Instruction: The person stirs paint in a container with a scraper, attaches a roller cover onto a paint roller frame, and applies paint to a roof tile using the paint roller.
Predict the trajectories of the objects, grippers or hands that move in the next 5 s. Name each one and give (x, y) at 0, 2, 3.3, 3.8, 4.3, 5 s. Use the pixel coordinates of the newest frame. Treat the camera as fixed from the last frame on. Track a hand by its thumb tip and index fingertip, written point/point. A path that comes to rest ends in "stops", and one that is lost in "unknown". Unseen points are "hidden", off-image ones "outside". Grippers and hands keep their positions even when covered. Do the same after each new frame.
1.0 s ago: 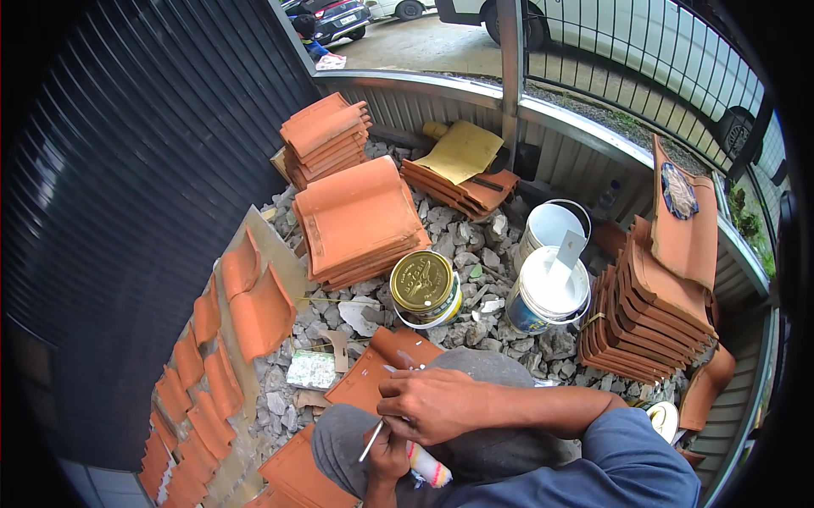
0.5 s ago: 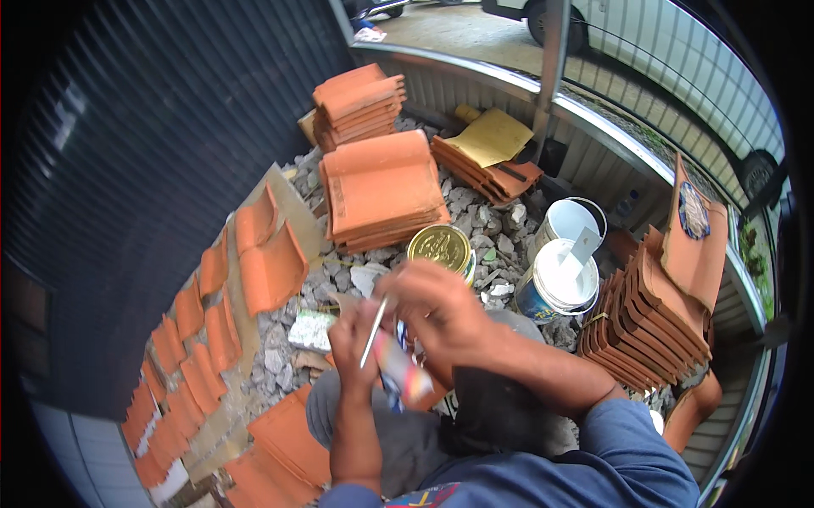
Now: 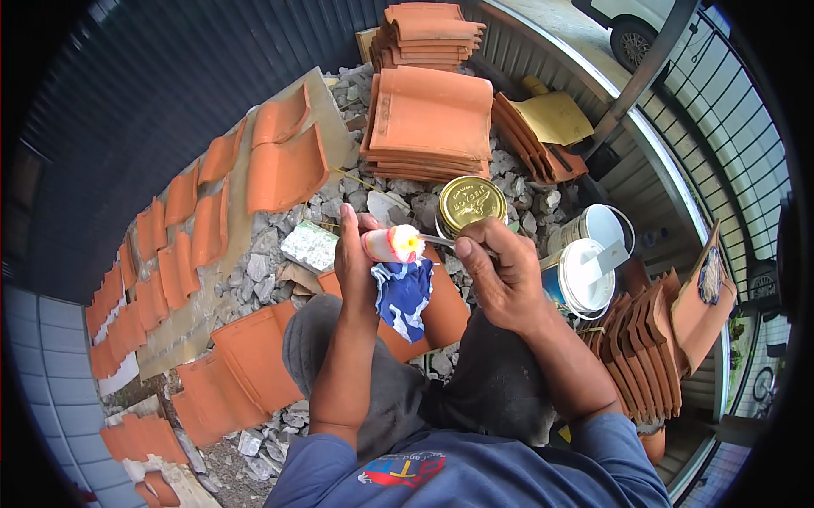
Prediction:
small paint roller with white cover and wire handle: (399, 243) (434, 252) (431, 388) (464, 388) (348, 263) (374, 141)
blue and white rag: (403, 296) (401, 304) (413, 354) (425, 345) (380, 297) (245, 195)
left hand: (344, 207)/(370, 228) (412, 270)/(414, 246) (447, 394)/(440, 382) (466, 398)/(467, 376) (310, 213)/(309, 235) (357, 167)/(336, 134)
right hand: (463, 239)/(464, 249) (483, 259)/(479, 259) (446, 416)/(443, 381) (449, 397)/(434, 360) (434, 344)/(416, 287) (438, 297)/(427, 256)

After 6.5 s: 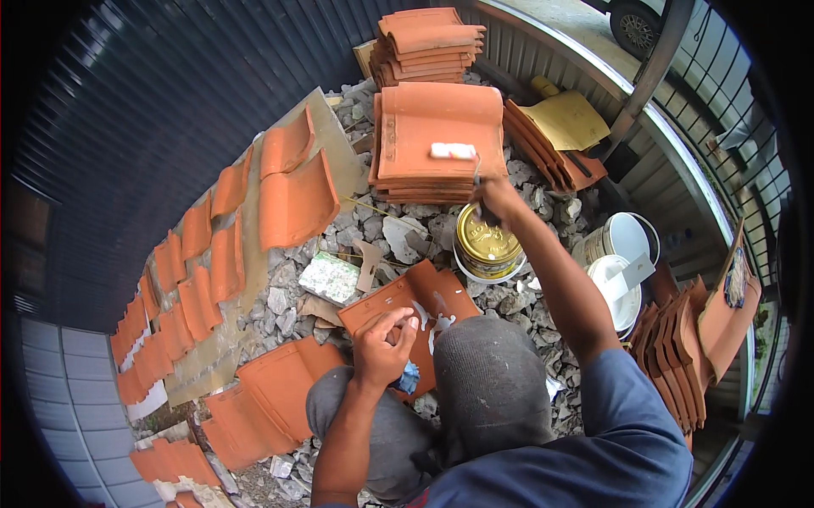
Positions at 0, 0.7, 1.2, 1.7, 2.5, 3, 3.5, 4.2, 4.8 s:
small paint roller with white cover and wire handle: (458, 152) (568, 165) (625, 285) (617, 301) (610, 305) (611, 306) (621, 304) (625, 293) (650, 295)
blue and white rag: (406, 377) (363, 363) (418, 337) (408, 339) (405, 342) (406, 343) (387, 333) (369, 301) (360, 286)
left hand: (414, 318)/(408, 309) (324, 295)/(348, 300) (401, 266)/(420, 273) (397, 269)/(414, 275) (396, 274)/(412, 280) (399, 275)/(414, 280) (339, 271)/(362, 273) (311, 270)/(330, 263) (317, 260)/(333, 254)
right hand: (475, 190)/(469, 188) (611, 294)/(613, 261) (639, 351)/(640, 333) (639, 348)/(634, 325) (632, 342)/(626, 326) (635, 348)/(628, 329) (640, 341)/(635, 329) (621, 390)/(631, 373) (620, 393)/(635, 380)

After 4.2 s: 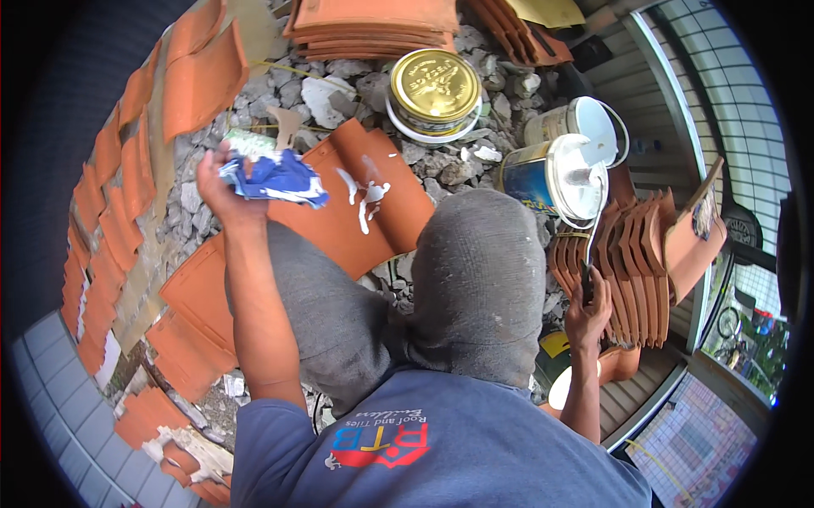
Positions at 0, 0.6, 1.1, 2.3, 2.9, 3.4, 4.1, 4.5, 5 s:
small paint roller with white cover and wire handle: (588, 178) (617, 186) (624, 185) (588, 192) (579, 186) (601, 191) (636, 180) (647, 192) (631, 175)
blue and white rag: (276, 178) (268, 164) (295, 185) (293, 184) (297, 182) (303, 174) (321, 173) (318, 177) (289, 183)
left hand: (204, 154)/(226, 140) (215, 142)/(234, 132) (258, 121)/(278, 123) (264, 119)/(281, 121) (271, 116)/(286, 120) (288, 112)/(300, 115) (313, 114)/(319, 127) (309, 116)/(319, 120) (223, 131)/(248, 122)
right hand: (581, 284)/(592, 267) (581, 288)/(598, 277) (595, 290)/(591, 272) (602, 249)/(595, 227) (589, 248)/(581, 229) (586, 264)/(596, 237) (599, 292)/(618, 276) (598, 296)/(615, 279) (619, 296)/(601, 270)

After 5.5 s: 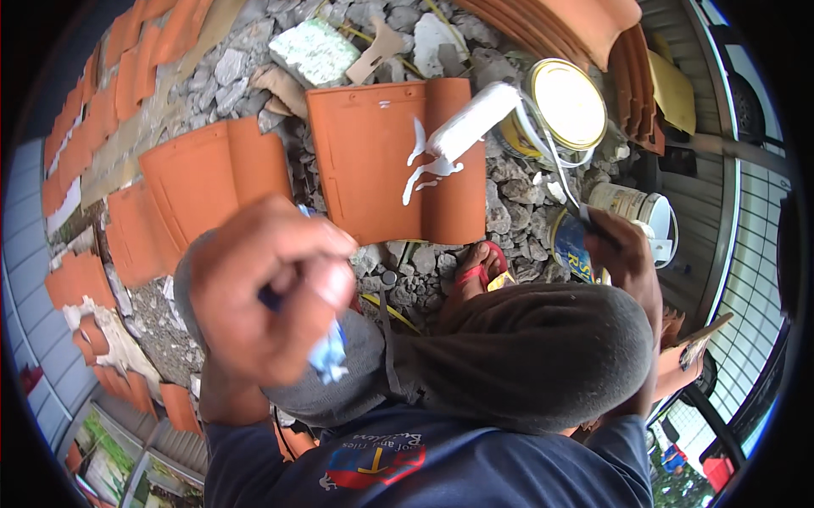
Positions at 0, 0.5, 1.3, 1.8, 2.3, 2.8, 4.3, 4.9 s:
small paint roller with white cover and wire handle: (481, 117) (396, 165) (435, 159) (424, 160) (352, 178) (369, 188) (387, 196) (361, 216)
blue and white rag: (323, 343) (328, 290) (300, 290) (311, 302) (305, 305) stops
left hand: (337, 274)/(338, 247) (403, 409)/(413, 412) (365, 384)/(377, 380) (379, 386)/(396, 377) (376, 390)/(389, 383) stops
right hand: (587, 245)/(585, 216) (493, 177)/(488, 169) (534, 198)/(528, 181) (532, 175)/(531, 167) (460, 191)/(453, 182) (473, 196)/(463, 186) (494, 209)/(485, 194) (465, 231)/(455, 217)

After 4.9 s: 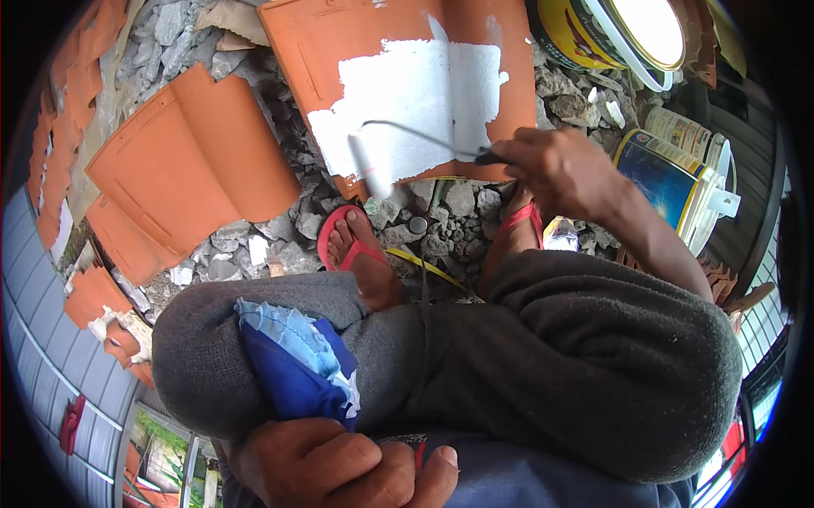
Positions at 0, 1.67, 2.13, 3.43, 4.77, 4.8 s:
small paint roller with white cover and wire handle: (371, 157) (446, 141) (542, 126) (537, 40) outside (510, 4)
blue and white rag: (299, 361) (310, 365) (344, 336) (473, 179) (340, 257) (333, 256)
left hand: (423, 469)/(440, 474) (425, 460)/(421, 457) (424, 423)/(398, 402) (509, 285)/(505, 225) (449, 347)/(464, 314) (447, 350)/(463, 316)
right hand: (522, 169)/(506, 148) (573, 162)/(555, 148) (627, 254)/(625, 240) (574, 161)/(565, 182) (564, 127)/(559, 135) (563, 137)/(561, 138)

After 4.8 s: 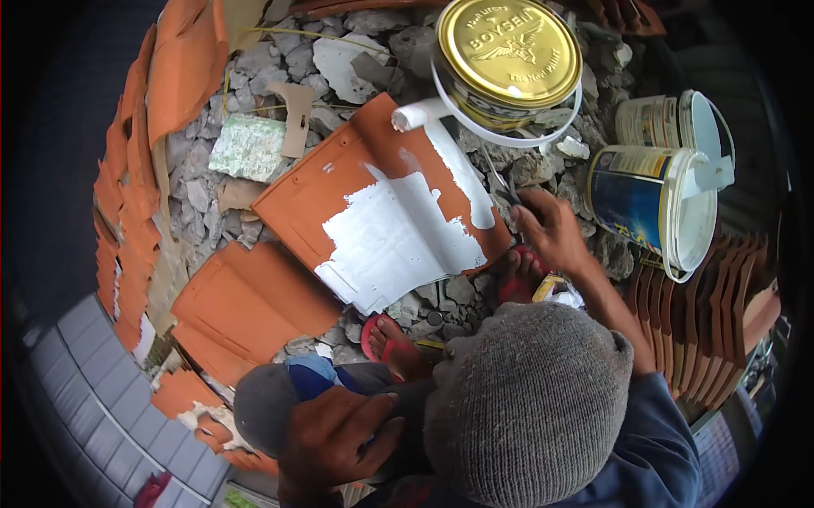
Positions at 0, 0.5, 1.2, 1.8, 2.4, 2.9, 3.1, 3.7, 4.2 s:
small paint roller with white cover and wire handle: (424, 113) (465, 191) (453, 162) (455, 168) (464, 152) (511, 202) (488, 217) (358, 189) (310, 209)
blue and white rag: (314, 375) (313, 384) (313, 390) (311, 396) (291, 392) (295, 365) (297, 364) (336, 397) (335, 411)
left hand: (396, 418)/(388, 399) (392, 435)/(385, 417) (392, 448)/(382, 428) (390, 450)/(378, 436) (360, 437)/(347, 425) (356, 406)/(347, 399) (366, 408)/(359, 398) (390, 465)/(390, 431) (388, 479)/(390, 450)
right hand: (515, 212)/(518, 211) (537, 285)/(543, 273) (531, 259)/(538, 253) (527, 266)/(534, 258) (535, 252)/(545, 237) (561, 270)/(566, 253) (560, 273)/(559, 249) (503, 147)/(488, 140) (398, 143)/(388, 146)

